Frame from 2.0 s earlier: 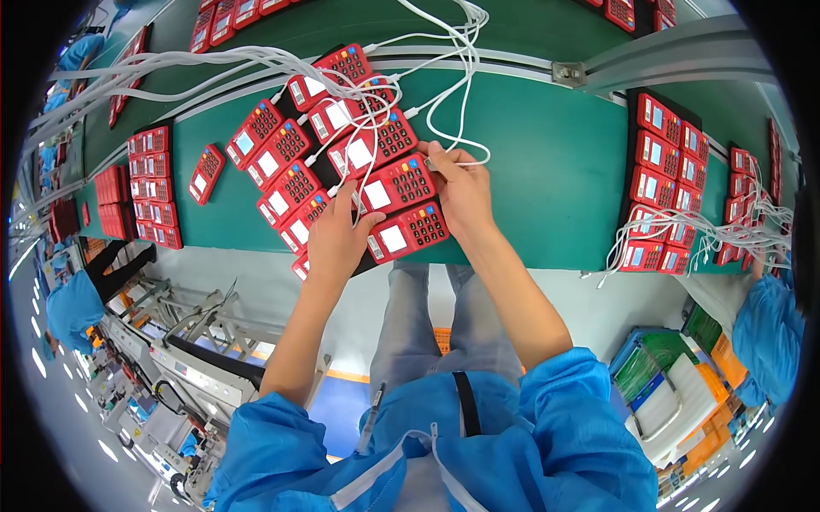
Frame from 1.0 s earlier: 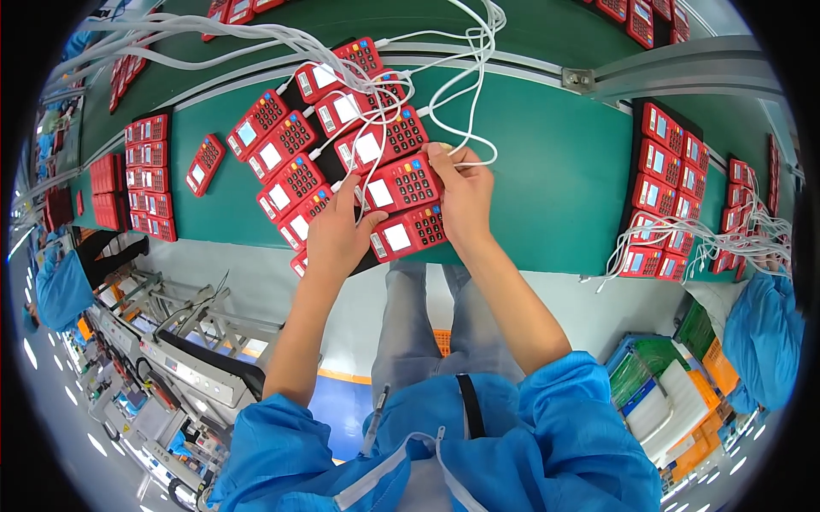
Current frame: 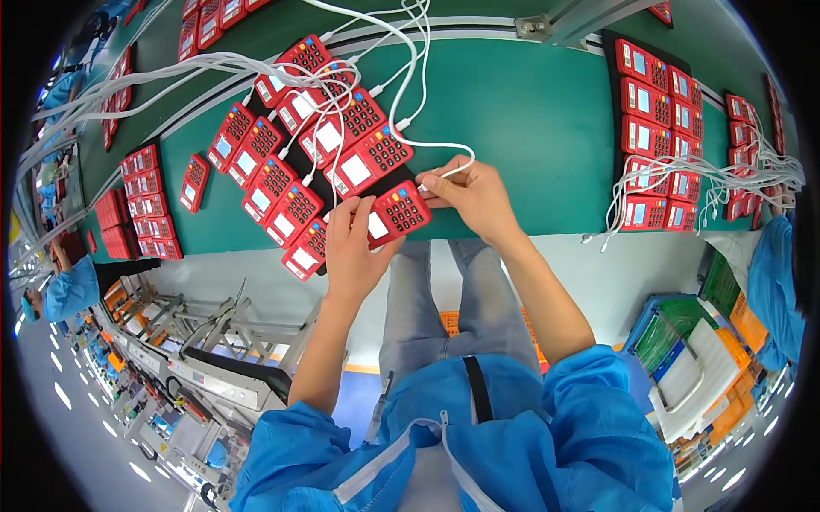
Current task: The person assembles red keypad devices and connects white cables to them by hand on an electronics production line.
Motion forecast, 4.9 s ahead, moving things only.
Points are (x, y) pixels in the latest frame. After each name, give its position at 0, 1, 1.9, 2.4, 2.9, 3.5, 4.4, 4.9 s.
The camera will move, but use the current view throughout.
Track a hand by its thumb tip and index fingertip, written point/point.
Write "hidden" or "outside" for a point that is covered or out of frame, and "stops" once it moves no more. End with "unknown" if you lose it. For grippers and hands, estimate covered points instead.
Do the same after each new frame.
white cable: (466, 154) (445, 146) stops
left hand: (397, 240)/(372, 201) (405, 224)/(375, 187) unknown
right hand: (427, 176)/(429, 183) (436, 198)/(453, 166) unknown

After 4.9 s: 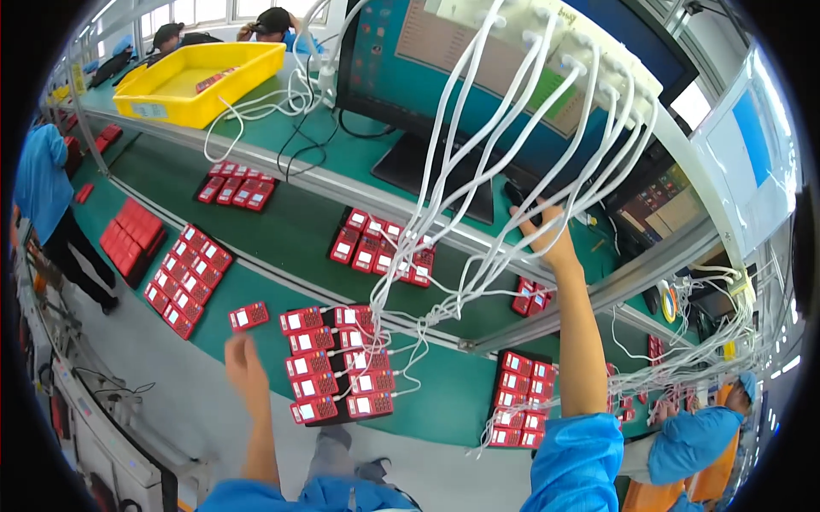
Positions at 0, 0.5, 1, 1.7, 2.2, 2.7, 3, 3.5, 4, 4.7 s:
black computer mouse: (521, 202) (522, 191) (525, 191) (524, 196) (525, 195) (528, 192) (526, 180) stops
left hand: (246, 345)/(241, 341) outside outside outside (221, 326)/(212, 322) (251, 362)/(256, 368) stops
right hand: (517, 214)/(524, 194) (511, 199)/(520, 172) (513, 198)/(522, 173) (513, 203)/(524, 175) (514, 200)/(520, 179) (519, 197)/(524, 175) stops

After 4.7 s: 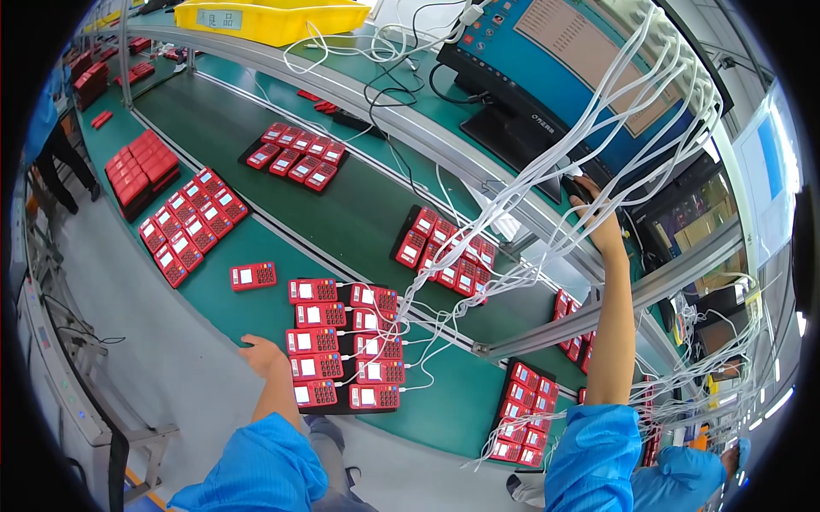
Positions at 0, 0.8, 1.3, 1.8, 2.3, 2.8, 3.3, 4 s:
red keypad device: (254, 275) (254, 275) (254, 275) (254, 275) (254, 275) (254, 275) (248, 280) (344, 409)
left hand: (243, 335)/(249, 348) (245, 332)/(244, 342) (242, 326)/(240, 337) (239, 332)/(245, 343) (243, 331)/(245, 341) (242, 342)/(234, 346) (240, 296)/(246, 261) (331, 433)/(353, 377)
right hand: (573, 200)/(577, 183) (573, 201)/(575, 181) (569, 198)/(574, 178) (568, 196)/(574, 179) (568, 194)/(574, 176) (557, 189)/(562, 172) (549, 436)/(544, 428) outside

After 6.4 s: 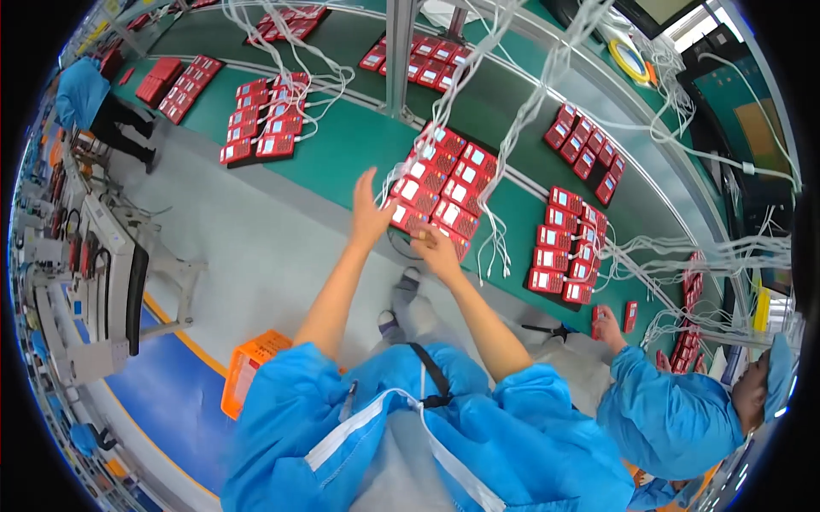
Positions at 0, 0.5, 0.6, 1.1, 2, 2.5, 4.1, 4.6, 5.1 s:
bunch of white cables: (420, 147) (402, 114) (407, 99) (462, 140) (507, 143) (450, 107) (506, 124) (349, 75) (415, 125)
left hand: (397, 204)/(375, 175) (423, 114)/(418, 124) (429, 90)/(425, 99) (445, 121)/(441, 120) (427, 141)/(436, 132) (417, 136)/(415, 122) (497, 122)/(497, 101) (372, 7)/(390, 5) (355, 177)/(368, 183)
right hand: (416, 242)/(423, 223) (366, 231)/(365, 241) (371, 238)/(368, 252) (464, 196)/(449, 203) (481, 150)/(477, 151) (532, 265)/(534, 243) (460, 133)/(483, 129) (363, 239)/(364, 247) (415, 213)/(394, 219)

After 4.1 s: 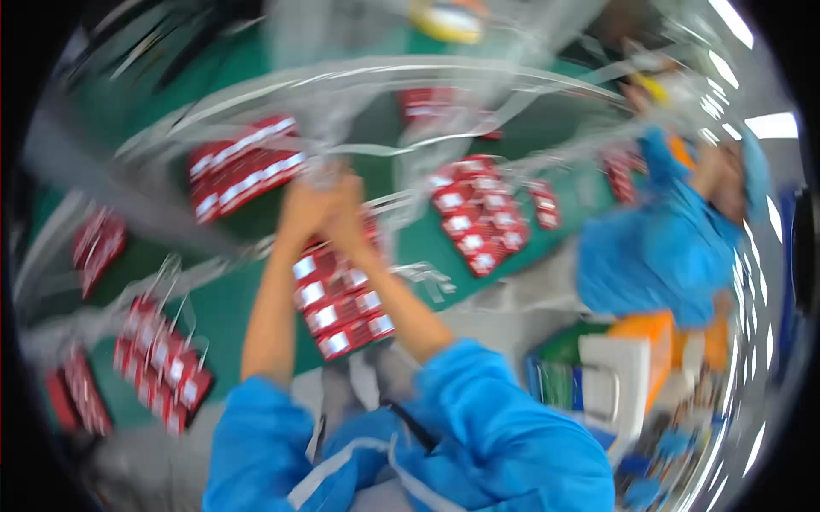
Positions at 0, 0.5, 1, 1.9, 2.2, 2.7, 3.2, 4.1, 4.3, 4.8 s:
bunch of white cables: (327, 160) (172, 283) (257, 245) (378, 184) (371, 192) (363, 183) (382, 200) (382, 210) (385, 216) (392, 231)
left hand: (332, 197)/(311, 172) (126, 286)/(135, 260) (276, 359)/(286, 344) (285, 255)/(281, 234) (282, 257)/(279, 237) (287, 257)/(281, 238) (300, 275)/(285, 289) (295, 275)/(292, 286) (299, 275)/(290, 289) (306, 303)/(295, 314)
right hand: (306, 229)/(320, 203) (345, 402)/(349, 401) (348, 335)/(340, 357) (329, 210)/(327, 215) (324, 209)/(322, 216) (323, 211)/(329, 219) (362, 255)/(363, 251) (329, 244)/(329, 247) (362, 256)/(369, 262) (364, 278)/(366, 282)

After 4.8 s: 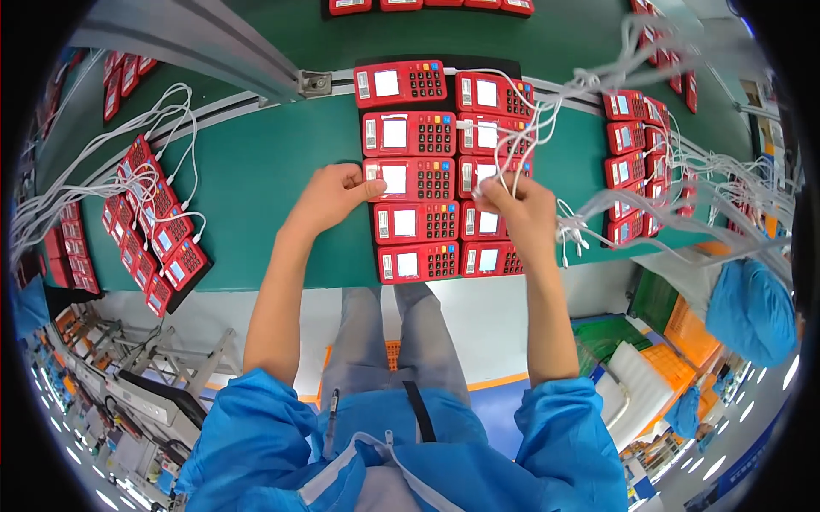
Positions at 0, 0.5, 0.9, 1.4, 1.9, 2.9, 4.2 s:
bunch of white cables: (532, 131) (525, 133) (525, 131) (539, 133) (526, 146) (521, 142) (507, 174)
left hand: (379, 185)/(356, 195) (375, 184)/(362, 189) (377, 184)/(353, 198) (384, 178)/(355, 201) (377, 224)/(359, 239) (374, 226)/(359, 239) (382, 253)/(363, 268)
right hand: (486, 184)/(484, 190) (469, 152)/(456, 165) (458, 148)/(453, 165) (523, 213)/(509, 211) (471, 216)/(465, 212) (460, 202)/(455, 200) (459, 240)/(453, 240)

